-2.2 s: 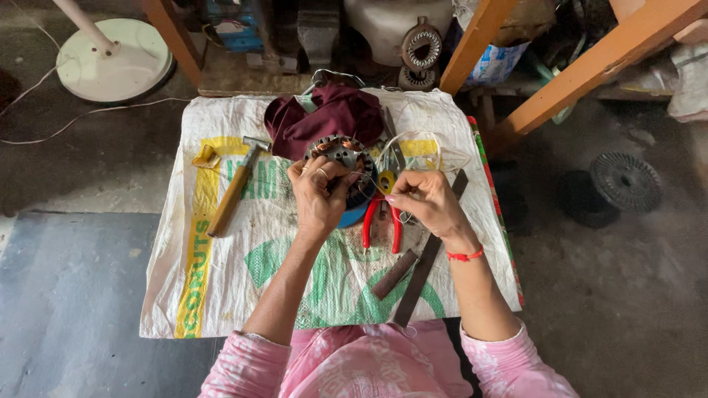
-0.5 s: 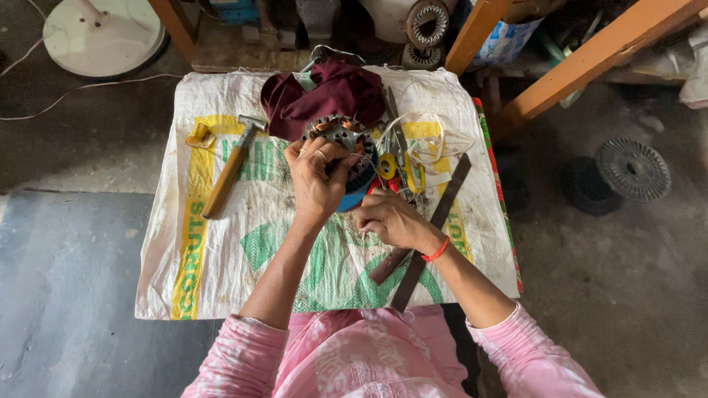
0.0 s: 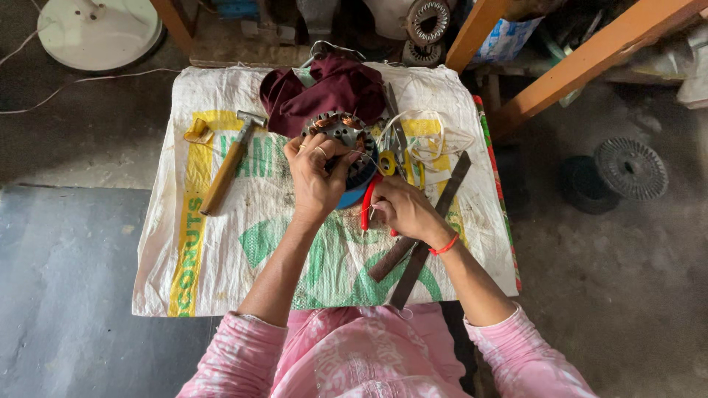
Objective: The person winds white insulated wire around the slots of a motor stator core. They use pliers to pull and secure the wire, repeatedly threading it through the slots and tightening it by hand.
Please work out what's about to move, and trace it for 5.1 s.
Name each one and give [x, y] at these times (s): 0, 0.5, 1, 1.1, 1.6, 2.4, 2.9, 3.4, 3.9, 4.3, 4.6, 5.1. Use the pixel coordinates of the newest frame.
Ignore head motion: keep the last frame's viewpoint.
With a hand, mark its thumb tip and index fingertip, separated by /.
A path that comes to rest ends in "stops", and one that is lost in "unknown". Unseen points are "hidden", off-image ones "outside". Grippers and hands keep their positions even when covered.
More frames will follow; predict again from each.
thin white insulated wire: [373, 208] [361, 206] [356, 199] [356, 203] [351, 162] [351, 174] [355, 169] [357, 173] [380, 170] [373, 179] [368, 175] [365, 168]
right hand: [381, 204]/[379, 200] [355, 213]/[358, 207] [344, 211]/[349, 214] [354, 213]/[354, 215] [341, 174]/[343, 177] [348, 186]/[341, 179] [350, 183]/[344, 176] [354, 189]/[343, 181] [384, 174]/[388, 162] [371, 184]/[383, 178] [367, 182]/[379, 181] [360, 176]/[367, 173]

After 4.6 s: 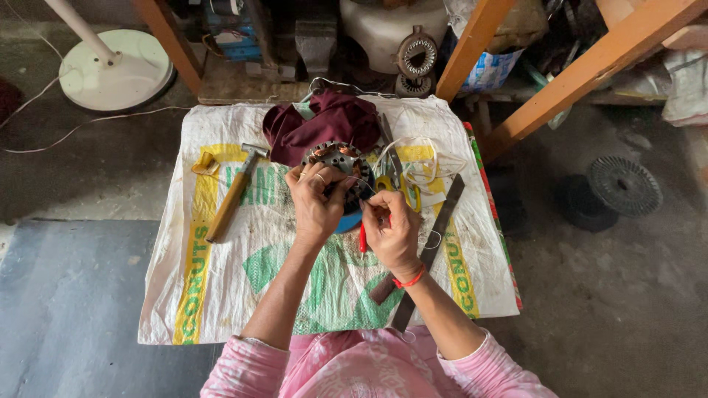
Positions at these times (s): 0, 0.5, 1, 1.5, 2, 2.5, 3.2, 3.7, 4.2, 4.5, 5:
thin white insulated wire: [365, 197] [362, 190] [358, 193] [360, 188] [361, 183] [367, 177] [421, 157] [384, 157] [360, 184] stops
right hand: [365, 203]/[375, 202] [358, 198]/[364, 195] [368, 210]/[358, 197] [366, 197]/[362, 193] [365, 193]/[364, 190] [363, 161]/[367, 147] [528, 85]/[519, 97] [430, 141]/[424, 145] [367, 179]/[362, 172] [357, 186]/[361, 176] [363, 181]/[366, 180]

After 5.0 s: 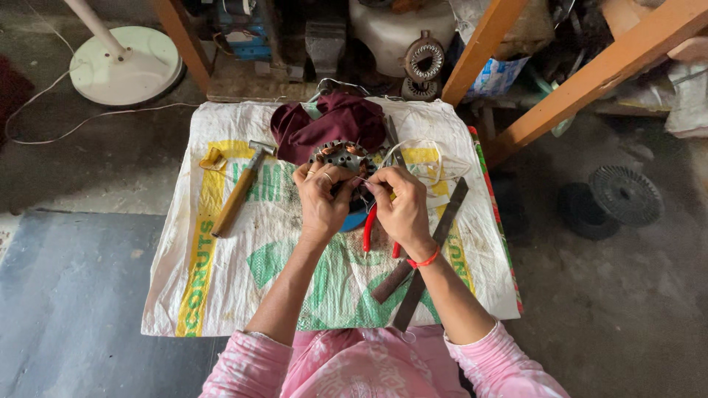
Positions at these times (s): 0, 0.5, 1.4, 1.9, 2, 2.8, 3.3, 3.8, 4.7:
thin white insulated wire: [366, 182] [373, 184] [393, 175] [439, 219] [447, 227] [386, 197] [432, 180] [395, 222] [376, 185]
right hand: [371, 181]/[374, 180] [377, 179]/[374, 172] [410, 151]/[410, 159] unknown

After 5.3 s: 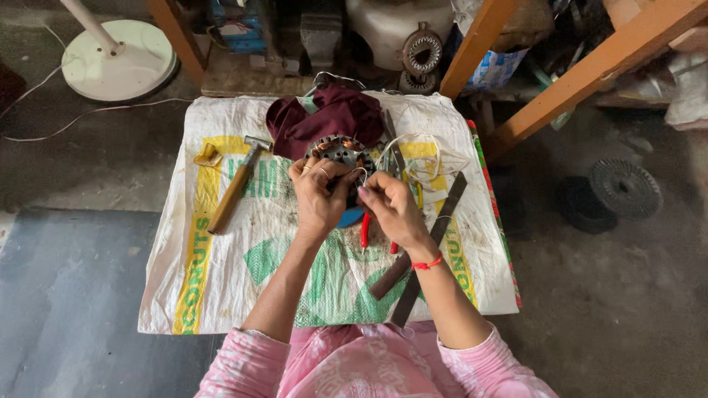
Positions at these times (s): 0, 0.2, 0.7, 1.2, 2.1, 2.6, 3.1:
thin white insulated wire: [365, 179] [369, 165] [374, 171] [387, 174] [378, 160] [379, 160] [372, 180]
right hand: [363, 189]/[369, 197] [373, 169]/[375, 177] [384, 171]/[390, 179] [408, 140]/[407, 149] [372, 171]/[379, 163] [374, 173]/[383, 166] [374, 186]/[387, 186]

